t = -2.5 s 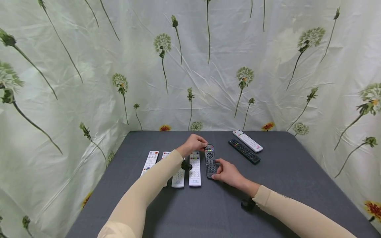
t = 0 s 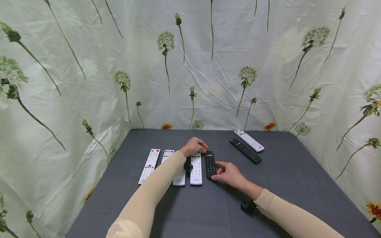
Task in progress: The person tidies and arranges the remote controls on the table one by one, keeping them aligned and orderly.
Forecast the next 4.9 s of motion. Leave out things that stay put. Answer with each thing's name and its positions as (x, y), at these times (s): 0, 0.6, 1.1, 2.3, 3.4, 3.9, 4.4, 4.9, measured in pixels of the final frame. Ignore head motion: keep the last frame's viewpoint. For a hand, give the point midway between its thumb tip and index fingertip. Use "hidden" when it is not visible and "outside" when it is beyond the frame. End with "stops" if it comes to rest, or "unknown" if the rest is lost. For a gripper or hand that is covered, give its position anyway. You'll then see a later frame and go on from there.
long black remote control: (246, 151) (246, 151) (246, 151) (247, 151) (244, 151) (241, 152) (233, 155) (228, 161)
left hand: (205, 151) (205, 150) (212, 145) (244, 157) (242, 160) (237, 162) (229, 164) (228, 172)
right hand: (212, 171) (213, 170) (226, 163) (255, 157) (249, 159) (244, 162) (236, 164) (232, 170)

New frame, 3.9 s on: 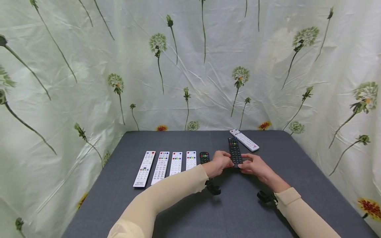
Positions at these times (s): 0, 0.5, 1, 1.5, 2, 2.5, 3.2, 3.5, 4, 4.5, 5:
long black remote control: (235, 152) (227, 155) (222, 161) (220, 165) (219, 164) (219, 164) (218, 164) (218, 164) (218, 162) (218, 161) (218, 158)
left hand: (232, 162) (223, 164) (223, 172) (221, 175) (220, 177) (219, 178) (219, 177) (220, 177) (225, 172) (233, 178) (230, 180)
right hand: (239, 162) (231, 164) (227, 170) (224, 173) (224, 172) (223, 172) (223, 173) (224, 172) (240, 155) (259, 142) (253, 144)

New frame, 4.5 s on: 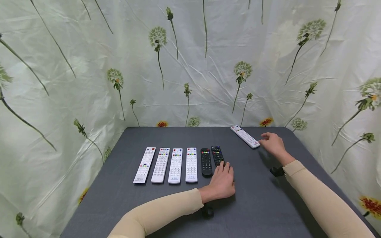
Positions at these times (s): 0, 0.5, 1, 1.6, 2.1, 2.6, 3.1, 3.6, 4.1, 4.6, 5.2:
white remote control: (245, 137) (244, 137) (245, 137) (244, 140) (242, 141) (243, 143) (242, 143) (240, 148) (234, 156) (233, 159) (233, 159)
left hand: (233, 176) (231, 177) (241, 162) (243, 151) (241, 148) (241, 151) (243, 154) (240, 159) (237, 164) stops
right hand: (260, 139) (254, 141) (253, 143) (252, 147) (249, 149) (248, 150) (248, 150) (245, 156) (241, 164) (239, 167) (241, 170)

